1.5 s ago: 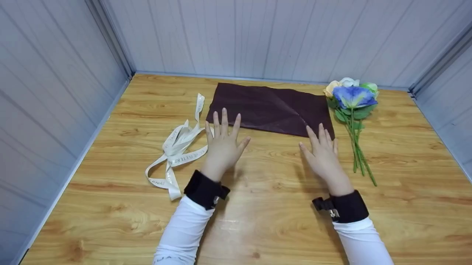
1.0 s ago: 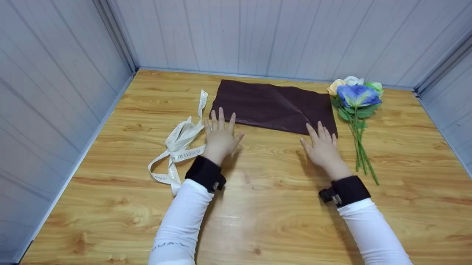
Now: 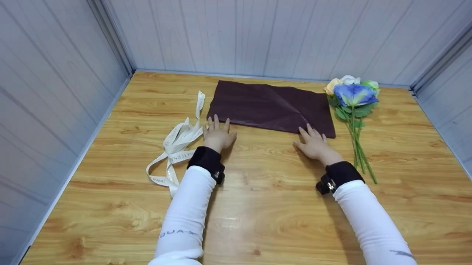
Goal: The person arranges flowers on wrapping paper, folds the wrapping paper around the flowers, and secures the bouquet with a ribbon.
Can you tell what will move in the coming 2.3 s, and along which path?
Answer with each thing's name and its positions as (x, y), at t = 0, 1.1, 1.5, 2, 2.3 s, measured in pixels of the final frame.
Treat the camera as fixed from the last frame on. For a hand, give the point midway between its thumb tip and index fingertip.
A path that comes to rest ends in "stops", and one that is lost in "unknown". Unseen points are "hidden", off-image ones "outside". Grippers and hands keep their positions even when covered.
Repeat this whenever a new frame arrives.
dark red wrapping paper: (271, 108) (269, 117) stops
right hand: (294, 133) (310, 133) (318, 135) (319, 132) (327, 125)

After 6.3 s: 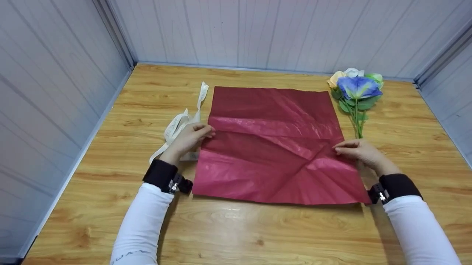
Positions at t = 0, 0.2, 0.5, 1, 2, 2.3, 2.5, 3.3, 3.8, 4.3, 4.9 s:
left hand: (211, 128) (217, 137) (224, 143) (244, 152) (265, 171) (272, 180) (273, 181) (263, 178) (258, 174) (255, 171) unknown
right hand: (331, 149) (329, 153) (327, 155) (325, 156) (304, 151) (307, 143) (308, 143) (308, 156) (305, 161) (305, 162) (302, 165)

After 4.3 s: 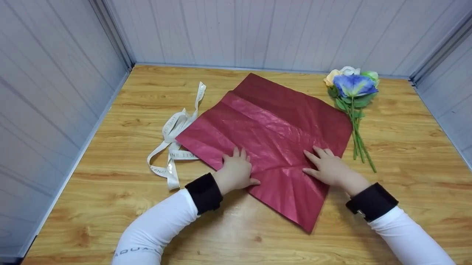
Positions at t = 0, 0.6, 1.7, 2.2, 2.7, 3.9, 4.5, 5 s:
right hand: (302, 159) (299, 162) (296, 164) (295, 165) (295, 166) (356, 147) (360, 148) (362, 151)

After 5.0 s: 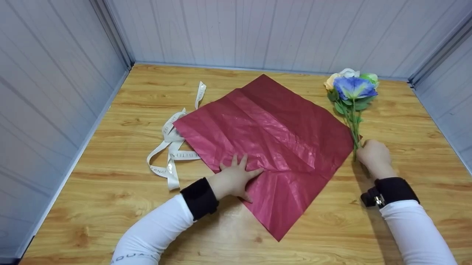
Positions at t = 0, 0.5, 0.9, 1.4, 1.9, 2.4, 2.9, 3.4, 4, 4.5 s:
blue artificial flower: (354, 89) (354, 85) (353, 87) (356, 69) (321, 40) (268, 65) (255, 81) (253, 86) stops
right hand: (362, 152) (357, 147) (357, 148) (354, 136) (322, 115) (282, 128) (275, 137) (270, 142) (274, 141) (306, 137)

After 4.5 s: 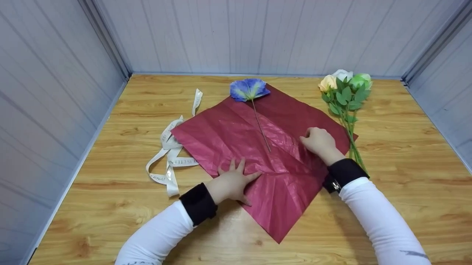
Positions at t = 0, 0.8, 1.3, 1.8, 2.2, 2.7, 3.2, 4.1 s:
peach artificial rose: (328, 84) (328, 84) (328, 84) (327, 83) (326, 83) (312, 56) (267, 60) (258, 79)
right hand: (302, 139) (347, 146) (353, 149) unknown

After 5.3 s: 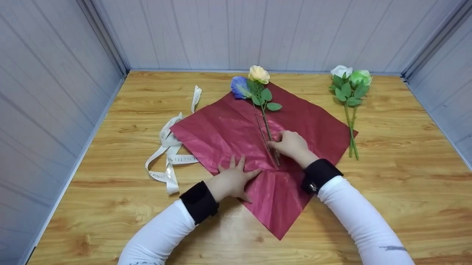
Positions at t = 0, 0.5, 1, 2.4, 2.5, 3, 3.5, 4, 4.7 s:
white artificial rose: (341, 71) (341, 71) (341, 71) (341, 71) (341, 71) (342, 73) (342, 70) (321, 65) (304, 40)
right hand: (272, 143) (299, 132) (327, 132) (350, 147) (350, 147) (351, 149) (348, 141) (339, 132) (316, 124)

